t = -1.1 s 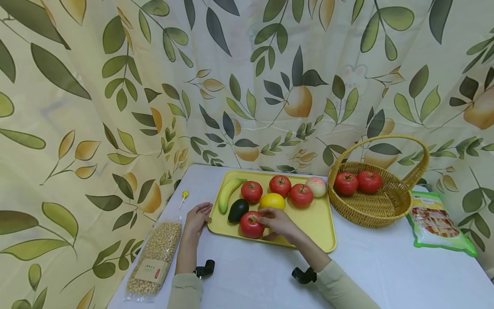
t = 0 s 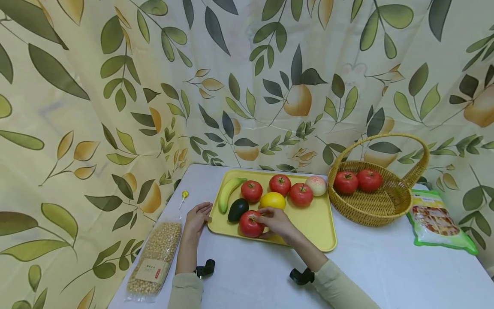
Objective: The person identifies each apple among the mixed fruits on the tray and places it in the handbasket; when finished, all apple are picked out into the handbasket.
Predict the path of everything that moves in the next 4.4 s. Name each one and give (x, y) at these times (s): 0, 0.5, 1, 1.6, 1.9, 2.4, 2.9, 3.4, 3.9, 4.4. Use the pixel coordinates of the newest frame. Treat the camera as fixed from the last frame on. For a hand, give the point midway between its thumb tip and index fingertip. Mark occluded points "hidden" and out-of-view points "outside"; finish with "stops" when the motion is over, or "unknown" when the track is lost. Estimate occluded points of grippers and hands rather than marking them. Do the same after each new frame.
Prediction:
red apple: (251, 224) (254, 220) (262, 211) (275, 203) (281, 202) (295, 200) (306, 194) (317, 191) (324, 190) (335, 188)
right hand: (264, 215) (268, 212) (277, 204) (291, 196) (296, 194) (310, 192) (324, 187) (333, 184) (340, 182) (351, 180)

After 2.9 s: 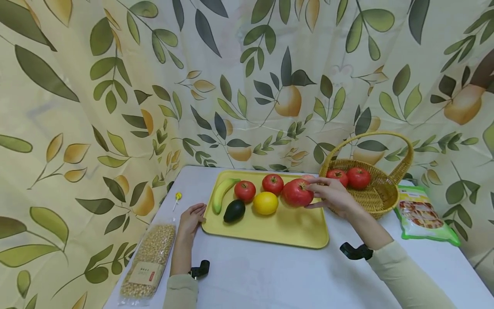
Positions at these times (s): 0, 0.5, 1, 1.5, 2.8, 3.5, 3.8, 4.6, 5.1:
red apple: (298, 192) (308, 189) (314, 188) (325, 186) (346, 189) (346, 193) (341, 192) stops
right hand: (315, 185) (323, 181) (331, 180) (341, 177) (359, 178) (356, 182) (351, 182) (349, 183) (355, 178)

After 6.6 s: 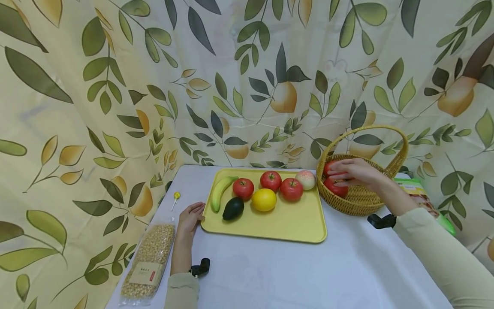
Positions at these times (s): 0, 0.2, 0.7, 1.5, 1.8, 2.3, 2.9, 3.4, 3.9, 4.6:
right hand: (338, 167) (333, 168) (319, 171) (308, 181) (303, 185) (298, 188) (298, 188) (300, 187) (303, 185) (313, 180)

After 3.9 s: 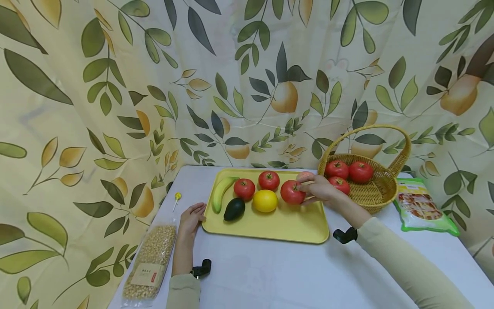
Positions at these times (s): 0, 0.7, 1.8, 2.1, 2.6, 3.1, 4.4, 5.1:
red apple: (293, 192) (302, 186) (323, 179) (331, 178) (342, 177) (358, 178) (371, 179) (371, 183)
right hand: (305, 185) (314, 180) (338, 172) (345, 171) (358, 169) (371, 171) (384, 173) (383, 175)

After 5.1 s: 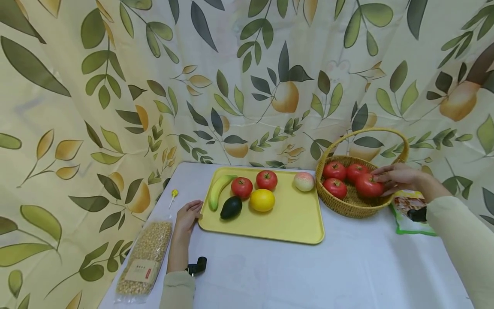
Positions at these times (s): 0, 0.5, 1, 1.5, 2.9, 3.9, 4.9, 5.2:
right hand: (381, 177) (379, 178) (378, 180) (382, 175) (346, 168) (315, 169) (289, 171) (287, 170)

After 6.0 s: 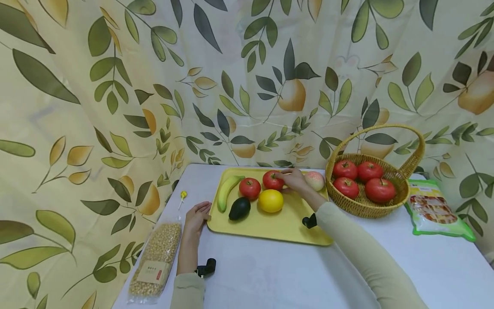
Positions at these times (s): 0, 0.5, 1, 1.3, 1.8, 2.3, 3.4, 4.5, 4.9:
red apple: (272, 180) (272, 181) (274, 181) (275, 181) (279, 176) (288, 174) (310, 175) (338, 178) (352, 180)
right hand: (286, 174) (286, 174) (287, 174) (288, 173) (293, 169) (301, 165) (324, 165) (351, 168) (366, 170)

